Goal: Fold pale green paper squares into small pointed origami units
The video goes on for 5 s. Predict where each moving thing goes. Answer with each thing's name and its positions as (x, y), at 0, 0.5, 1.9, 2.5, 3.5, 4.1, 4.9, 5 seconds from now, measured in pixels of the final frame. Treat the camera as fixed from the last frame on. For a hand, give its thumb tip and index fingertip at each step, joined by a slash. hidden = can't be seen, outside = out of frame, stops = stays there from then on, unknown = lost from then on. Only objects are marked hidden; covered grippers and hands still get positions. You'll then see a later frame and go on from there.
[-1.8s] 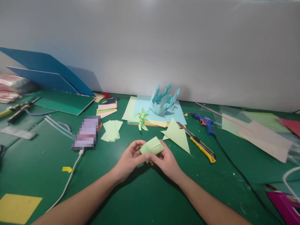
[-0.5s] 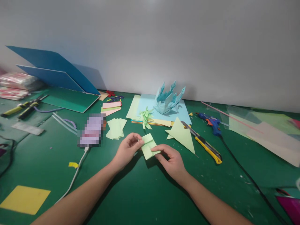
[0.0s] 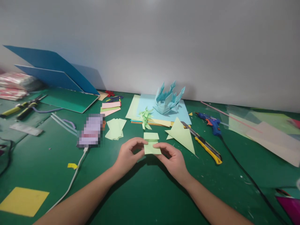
left hand: (146, 151)/(147, 145) (149, 151)/(152, 147) (147, 147)/(151, 147) (147, 150)/(151, 148) (150, 152)/(152, 147) (153, 154)/(150, 147) (153, 150)/(147, 141) (153, 150)/(148, 141)
right hand: (154, 152)/(152, 148) (156, 149)/(153, 147) (153, 149)/(159, 153) (153, 149)/(155, 147) (155, 146)/(160, 153) (155, 145)/(161, 153) stops

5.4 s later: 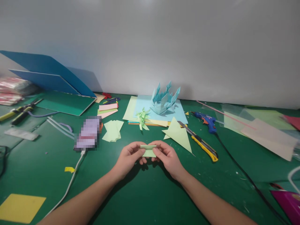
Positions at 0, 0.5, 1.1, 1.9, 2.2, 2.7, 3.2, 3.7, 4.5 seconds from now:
left hand: (148, 149)/(147, 148) (149, 153)/(148, 146) (148, 152)/(149, 152) (151, 151)/(150, 153) (151, 151)/(149, 155) (150, 151)/(148, 140) (148, 151)/(143, 149) (150, 152)/(144, 161) (141, 151)/(143, 147)
right hand: (153, 148)/(149, 148) (153, 148)/(151, 147) (152, 148)/(151, 153) (153, 148)/(154, 154) (151, 150)/(151, 147) (154, 147)/(155, 142) (148, 154)/(148, 143) (156, 146)/(152, 143) (154, 151)/(150, 140)

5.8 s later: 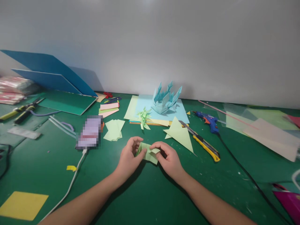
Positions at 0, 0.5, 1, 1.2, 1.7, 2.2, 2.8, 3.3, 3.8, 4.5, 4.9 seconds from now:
pale green folded origami paper: (148, 153) (149, 154) (149, 154) (149, 154) (149, 155) (149, 155) (149, 155) (148, 156) (145, 149) (147, 148) (146, 147)
left hand: (145, 149)/(142, 142) (146, 151)/(144, 144) (147, 152)/(146, 148) (148, 153)/(147, 148) (147, 153)/(145, 147) (147, 152)/(143, 146) (147, 153)/(143, 146) (147, 155)/(144, 147) (142, 147)/(139, 144) (142, 146)/(147, 145) (140, 148)/(149, 147)
right hand: (155, 149)/(151, 151) (154, 148)/(153, 150) (154, 148)/(153, 149) (154, 148)/(153, 149) (154, 149)/(153, 150) (154, 151)/(150, 149) (152, 152)/(149, 149) (155, 150)/(155, 146) (150, 154)/(152, 146) (152, 150)/(150, 143) (150, 153)/(148, 147)

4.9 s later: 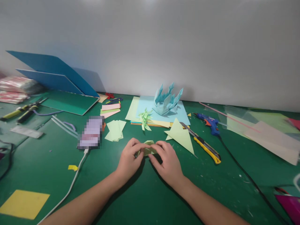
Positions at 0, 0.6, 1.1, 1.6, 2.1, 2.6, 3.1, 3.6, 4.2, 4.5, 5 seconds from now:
left hand: (142, 149)/(150, 148) (142, 146)/(147, 145) (147, 149)/(149, 145) (145, 151)/(147, 144) (145, 151)/(147, 143) (145, 152)/(146, 143) (147, 151)/(147, 145) (146, 151)/(145, 147) (146, 150)/(146, 145) (146, 150)/(146, 146) (148, 152)/(147, 148)
right hand: (151, 154)/(149, 148) (155, 151)/(152, 148) (154, 151)/(153, 151) (154, 152)/(152, 152) (154, 152)/(152, 154) (154, 151)/(152, 153) (153, 151)/(152, 153) (152, 151)/(154, 153) (155, 152)/(152, 154) (155, 153)/(151, 155) (154, 149)/(154, 152)

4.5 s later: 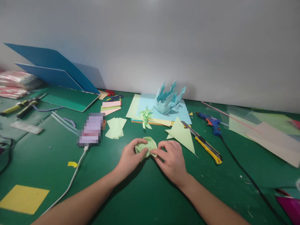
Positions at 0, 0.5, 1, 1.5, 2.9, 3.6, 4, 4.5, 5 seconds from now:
right hand: (155, 151)/(151, 153) (155, 148)/(155, 151) (153, 152)/(151, 154) (152, 153)/(150, 156) (155, 152)/(153, 156) (156, 151)/(154, 157) (158, 154)/(151, 149) (155, 148)/(157, 157) (157, 146)/(160, 158)

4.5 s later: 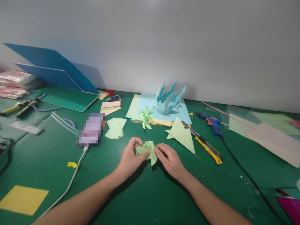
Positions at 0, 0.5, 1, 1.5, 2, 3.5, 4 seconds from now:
pale green folded origami paper: (148, 151) (149, 152) (151, 155) (151, 156) (151, 157) stops
left hand: (149, 151)/(141, 146) (148, 150)/(145, 145) (147, 153)/(148, 149) stops
right hand: (155, 148)/(157, 158) (157, 147)/(160, 159) (156, 152)/(153, 150) (155, 151)/(155, 154) (155, 151)/(155, 154) (154, 154)/(154, 156) (153, 155)/(155, 156)

